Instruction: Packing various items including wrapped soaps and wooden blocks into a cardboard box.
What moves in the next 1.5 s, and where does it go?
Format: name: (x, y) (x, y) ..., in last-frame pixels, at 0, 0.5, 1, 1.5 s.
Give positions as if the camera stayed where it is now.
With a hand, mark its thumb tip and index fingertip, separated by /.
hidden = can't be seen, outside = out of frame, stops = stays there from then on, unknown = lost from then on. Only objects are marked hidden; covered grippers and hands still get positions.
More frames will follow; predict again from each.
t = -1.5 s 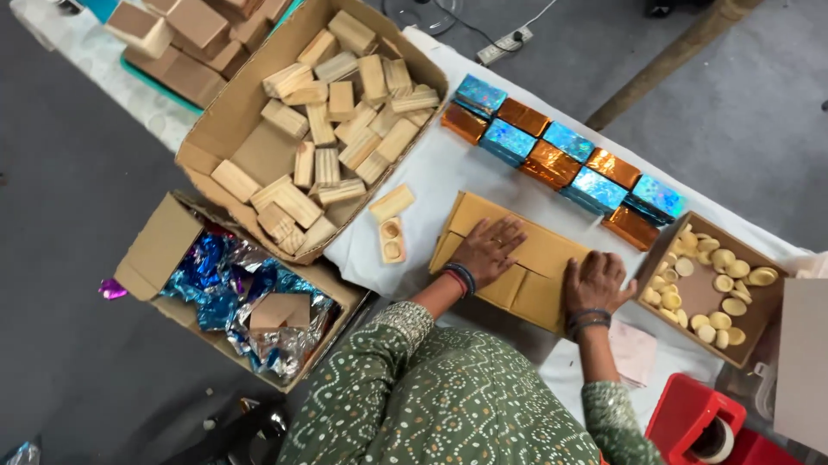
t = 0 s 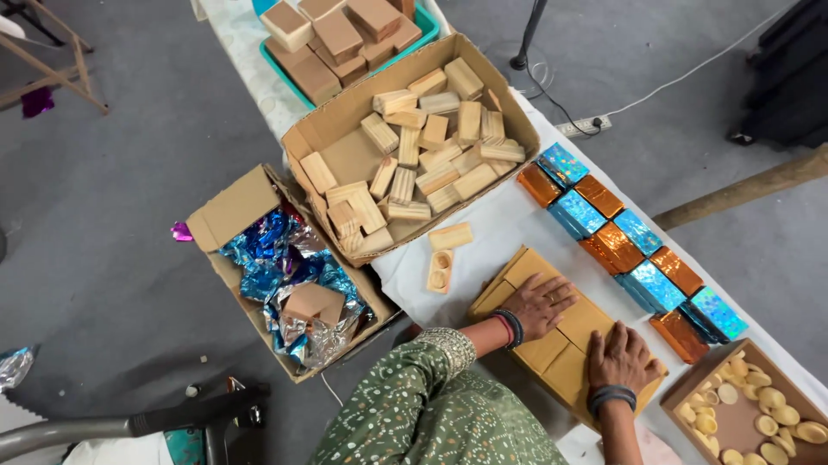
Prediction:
right hand: (597, 334)/(620, 324) (597, 338)/(616, 330) (600, 336)/(617, 325) outside/(691, 458)

